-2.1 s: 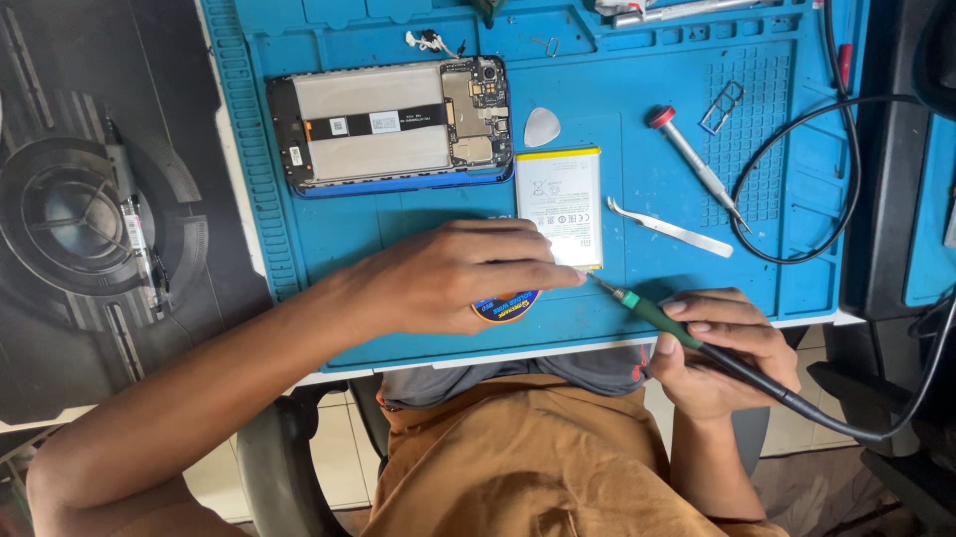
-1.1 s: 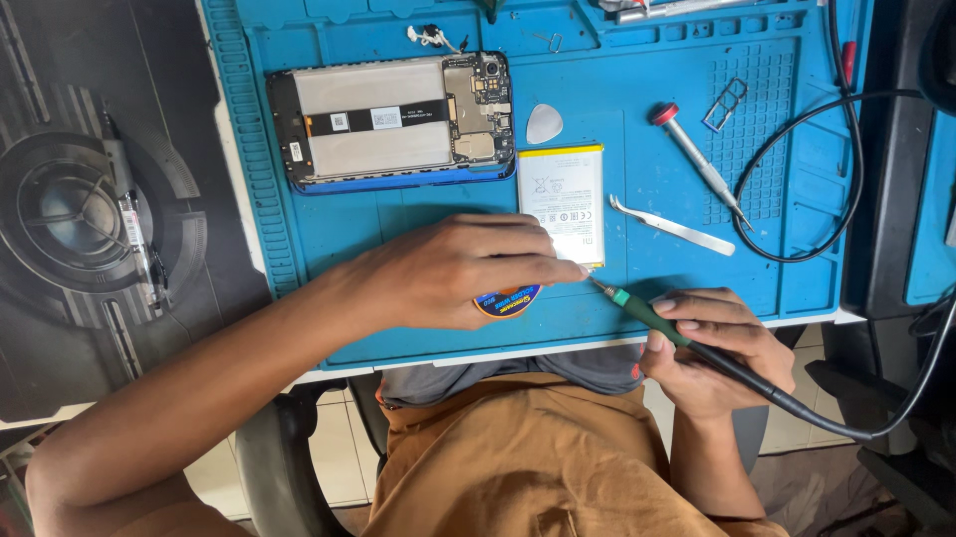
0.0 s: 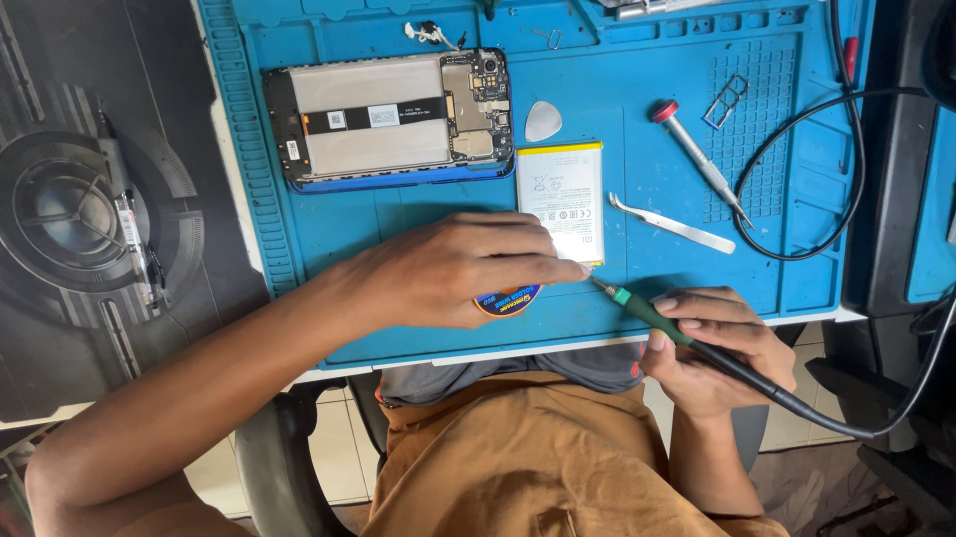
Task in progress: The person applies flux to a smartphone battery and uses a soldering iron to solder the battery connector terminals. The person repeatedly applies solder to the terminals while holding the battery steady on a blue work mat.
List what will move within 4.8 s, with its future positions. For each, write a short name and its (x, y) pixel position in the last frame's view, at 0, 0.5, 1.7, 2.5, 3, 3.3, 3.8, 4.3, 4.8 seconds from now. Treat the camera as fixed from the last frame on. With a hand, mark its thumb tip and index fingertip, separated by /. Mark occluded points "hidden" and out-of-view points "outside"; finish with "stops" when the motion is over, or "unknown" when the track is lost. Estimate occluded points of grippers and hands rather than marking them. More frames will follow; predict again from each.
blue and orange solder wire spool: (508, 295) (507, 295) (509, 291) (510, 292) (511, 290) (512, 285) (529, 271) stops
left hand: (527, 295)/(582, 274) (526, 296)/(584, 275) (531, 290)/(585, 270) (528, 289)/(588, 269) (527, 288)/(587, 271) (525, 292)/(586, 273) (540, 292)/(649, 230) (526, 281)/(646, 220) (528, 276)/(646, 219)

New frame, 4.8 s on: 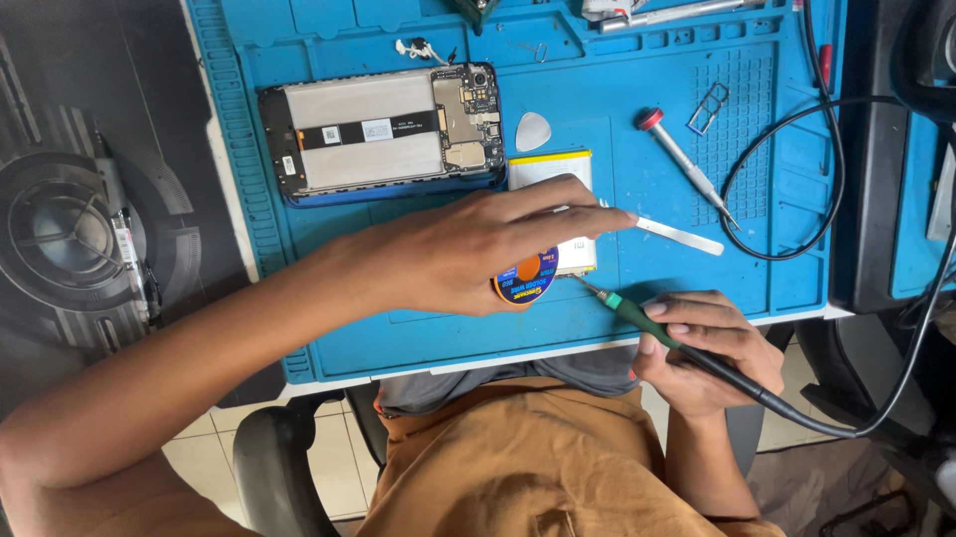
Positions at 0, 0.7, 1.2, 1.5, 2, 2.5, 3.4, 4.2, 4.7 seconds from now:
left hand: (522, 283)/(635, 224) (530, 274)/(636, 220) stops

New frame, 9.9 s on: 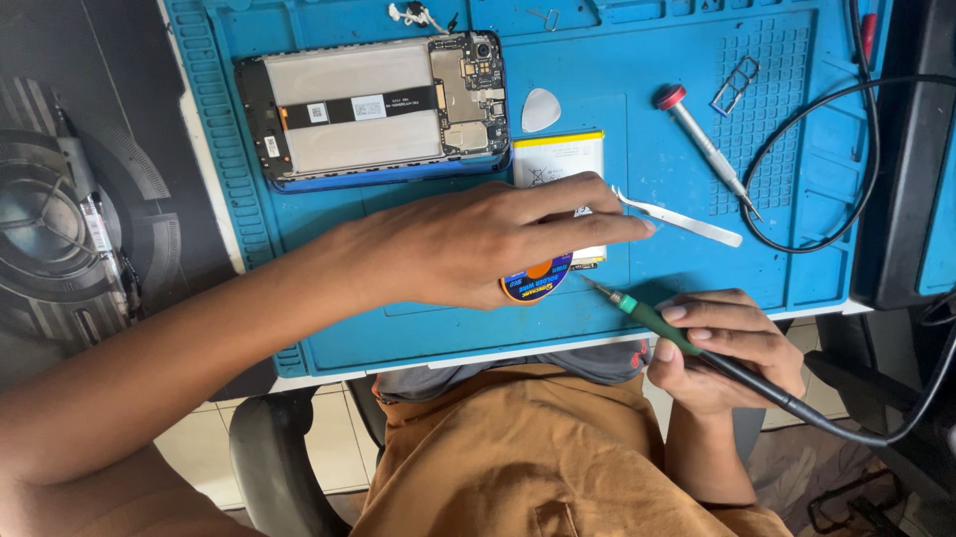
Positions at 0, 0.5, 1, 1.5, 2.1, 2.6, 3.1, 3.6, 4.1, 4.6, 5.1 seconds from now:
green-handled soldering iron: (699, 351) (718, 354) (703, 343) (696, 342) (695, 342) (705, 343) (696, 341) (693, 344) (694, 345) (696, 344) (674, 366)
right hand: (662, 328)/(708, 331) (684, 341)/(730, 334) (667, 320)/(716, 320) (658, 323)/(704, 320) (655, 321)/(702, 319) (668, 319)/(718, 320) (656, 321)/(704, 318) (655, 321)/(702, 320) (660, 324)/(707, 325) (655, 323)/(707, 321) (630, 339)/(684, 341)

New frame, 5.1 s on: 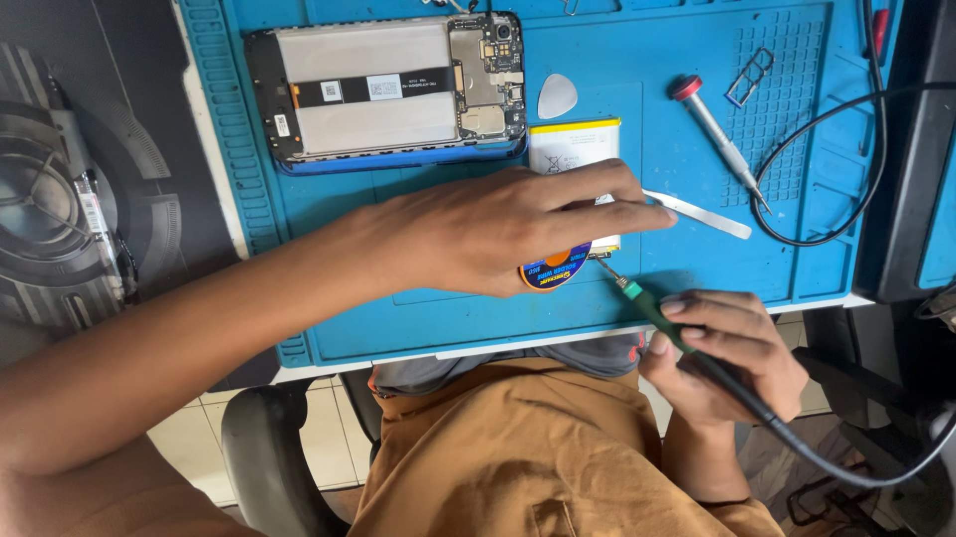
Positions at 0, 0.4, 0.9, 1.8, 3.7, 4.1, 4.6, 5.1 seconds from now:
green-handled soldering iron: (690, 354) (681, 401) (798, 324) hidden hidden outside (890, 317) (732, 335)
blue and orange solder wire spool: (554, 263) (553, 259) (546, 258) (540, 265) stops
left hand: (552, 253)/(667, 220) (564, 255)/(666, 217) (552, 254)/(659, 219) (531, 269)/(642, 244) (536, 292)/(639, 253) (537, 295)/(638, 250) (538, 287)/(639, 247) (550, 271)/(641, 232)
right hand: (647, 326)/(701, 329) (643, 372)/(694, 382) (761, 316)/(876, 300) unknown

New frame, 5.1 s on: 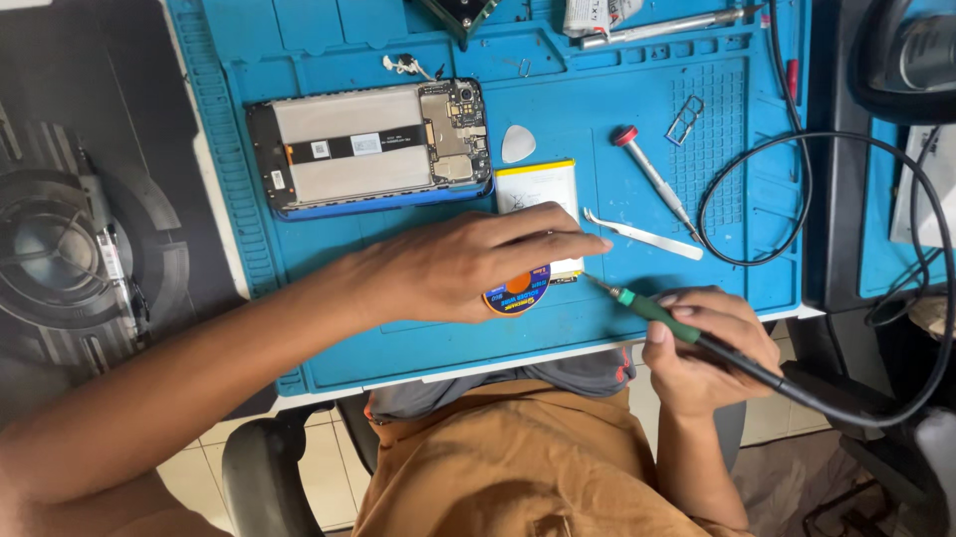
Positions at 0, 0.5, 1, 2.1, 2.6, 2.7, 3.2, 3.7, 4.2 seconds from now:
green-handled soldering iron: (699, 337) (677, 346) (675, 342) (680, 336) (683, 337) (682, 335) (684, 329) (685, 325) (736, 334)
blue and orange solder wire spool: (517, 286) (521, 289) (523, 291) (528, 290) (530, 281) (532, 267) (527, 239) stops
left hand: (530, 288)/(605, 248) (523, 279)/(606, 247) (544, 274)/(610, 247) (552, 283)/(618, 251) (559, 270)/(615, 237) (558, 259)/(605, 226) (536, 254)/(553, 242) (539, 273)/(543, 251) (542, 292)/(551, 254)
right hand: (654, 319)/(687, 307) (629, 325)/(668, 313) (625, 323)/(663, 310) (634, 322)/(665, 307) (637, 320)/(670, 305) (641, 320)/(670, 305) (642, 308)/(667, 300) (639, 305)/(664, 295) (700, 332)/(715, 313)

